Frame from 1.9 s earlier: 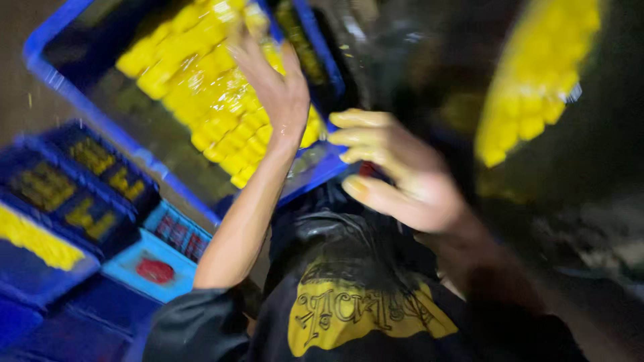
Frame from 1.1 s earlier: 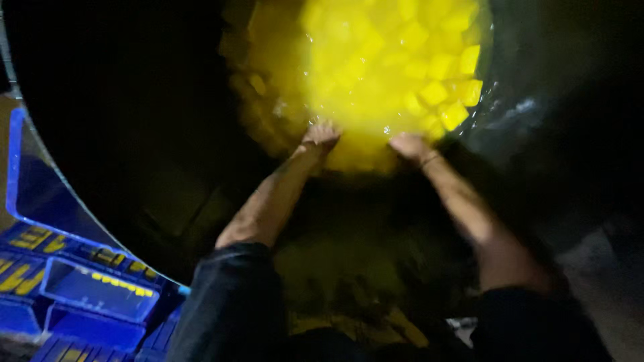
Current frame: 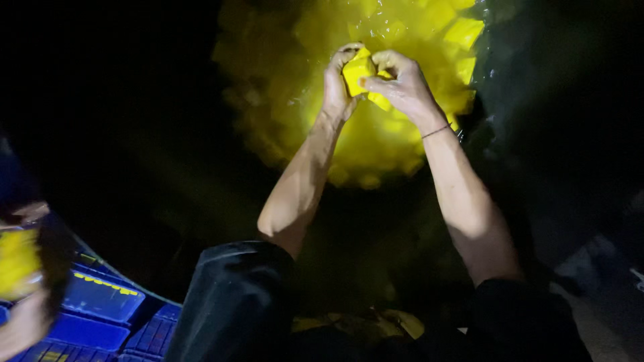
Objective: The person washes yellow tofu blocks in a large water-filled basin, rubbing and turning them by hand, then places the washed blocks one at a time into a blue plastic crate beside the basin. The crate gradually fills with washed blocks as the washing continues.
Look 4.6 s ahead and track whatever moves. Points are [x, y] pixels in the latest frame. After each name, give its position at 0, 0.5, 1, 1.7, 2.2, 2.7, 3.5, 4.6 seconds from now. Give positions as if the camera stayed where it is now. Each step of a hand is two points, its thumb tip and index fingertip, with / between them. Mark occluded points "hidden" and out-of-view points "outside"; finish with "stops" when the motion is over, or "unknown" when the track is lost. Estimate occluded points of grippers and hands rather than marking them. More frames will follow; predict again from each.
stack of yellow tofu blocks: [362, 76] [355, 44] [264, 124] [177, 201] [158, 183] hidden hidden hidden
left hand: [353, 39]/[364, 26] [335, 11]/outside unknown
right hand: [365, 78]/[370, 61] [384, 74]/[392, 62] [306, 173]/[287, 149] [149, 239]/[147, 214] [114, 205]/[129, 190] [149, 223]/[147, 203] [360, 148]/[357, 135] [391, 8]/outside

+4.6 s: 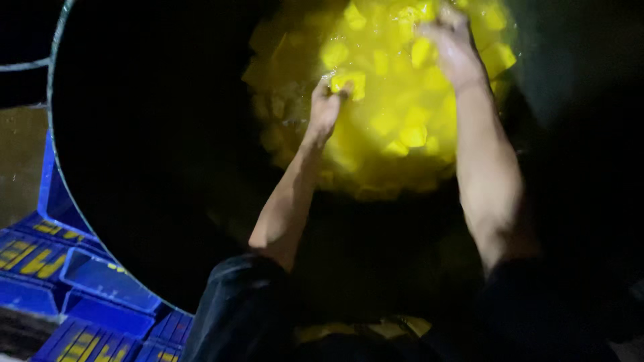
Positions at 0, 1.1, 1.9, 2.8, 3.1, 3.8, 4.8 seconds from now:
stack of yellow tofu blocks: [348, 84] hidden [209, 252] hidden hidden hidden hidden
right hand: [408, 13]/outside [396, 94]/[398, 70] [199, 292]/[154, 268] outside [412, 153]/[412, 121] [398, 79]/[402, 66] [366, 100]/[375, 80]

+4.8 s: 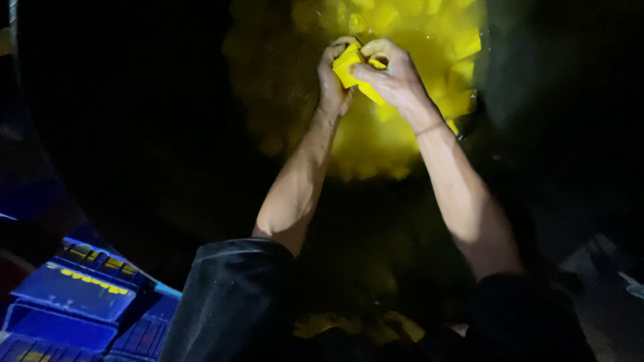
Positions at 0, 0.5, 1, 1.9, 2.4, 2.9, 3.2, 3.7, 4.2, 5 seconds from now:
stack of yellow tofu blocks: [354, 69] [262, 105] [73, 179] [172, 226] hidden hidden hidden hidden hidden hidden
stack of yellow tofu blocks: hidden hidden hidden hidden hidden hidden hidden hidden [329, 39] [372, 51]
right hand: [351, 68]/[359, 50] [355, 87]/[377, 50] [317, 146]/[294, 116] [165, 233]/[174, 214] [172, 240]/[170, 212] [400, 135]/[398, 111] [394, 139]/[396, 132] [390, 80]/[397, 71] [337, 34]/[348, 13] [365, 50]/[387, 17]

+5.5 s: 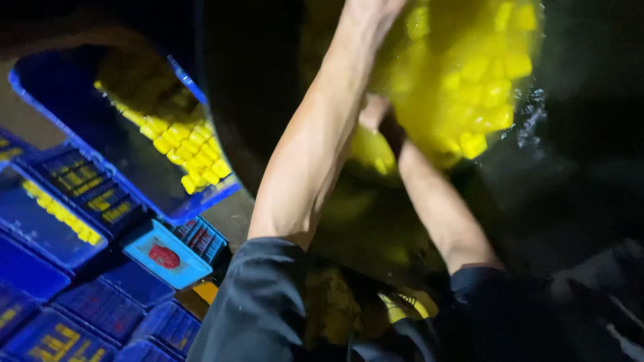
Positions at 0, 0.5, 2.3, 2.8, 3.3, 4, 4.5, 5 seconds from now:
stack of yellow tofu blocks: [337, 51] [201, 57] hidden hidden hidden hidden hidden hidden
stack of yellow tofu blocks: hidden hidden hidden hidden hidden [428, 61] [346, 55] [201, 44]
right hand: [350, 81]/[358, 67] [329, 133]/[315, 88] [453, 139]/[458, 117] [438, 140]/[435, 126] outside [424, 50]/[439, 42] [393, 72]/[412, 55] [349, 128]/[339, 96]

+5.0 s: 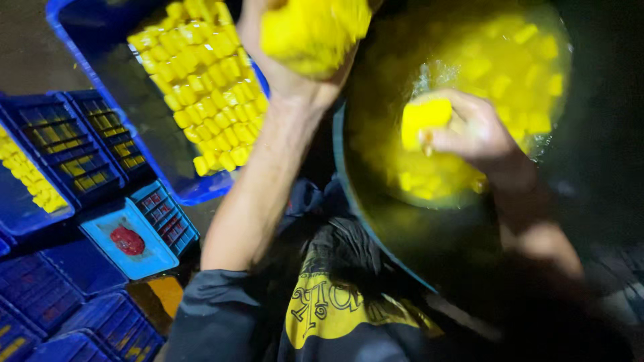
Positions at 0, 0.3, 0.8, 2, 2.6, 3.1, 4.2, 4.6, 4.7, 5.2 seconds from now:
stack of yellow tofu blocks: [314, 32] [278, 132] [213, 134] hidden hidden hidden hidden hidden hidden hidden
stack of yellow tofu blocks: hidden hidden hidden hidden hidden [451, 99] [399, 45] [357, 1] [306, 20] [238, 141]
left hand: [265, 4]/outside [273, 103]/[299, 83] [175, 138]/[191, 122] [459, 157]/[484, 150] [450, 140]/[458, 133] [460, 97]/[467, 87] unknown
right hand: [420, 139]/[411, 109] [254, 170]/[247, 96] [201, 134]/[218, 112] [443, 175]/[448, 170] [475, 126]/[480, 120] [467, 58]/[476, 48] [427, 137]/[452, 124] [426, 142]/[414, 125] [413, 152]/[402, 125] [219, 167]/[204, 109]

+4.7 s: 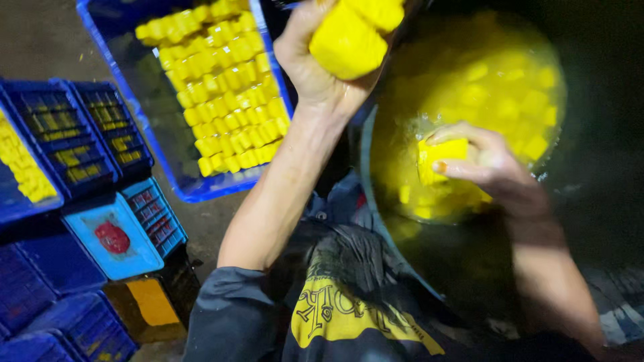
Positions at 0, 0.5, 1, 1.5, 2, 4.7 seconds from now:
stack of yellow tofu blocks: [354, 35] [262, 144] [232, 142] hidden hidden hidden
left hand: [324, 7]/outside [239, 106]/[270, 82] [262, 168]/[246, 147] [266, 90]/[238, 64] [445, 158]/[454, 151] unknown
right hand: [436, 168]/[426, 141] [243, 167]/[235, 110] [204, 134]/[219, 105] [283, 190]/[282, 151] [451, 180]/[459, 165] [459, 98]/[443, 91]

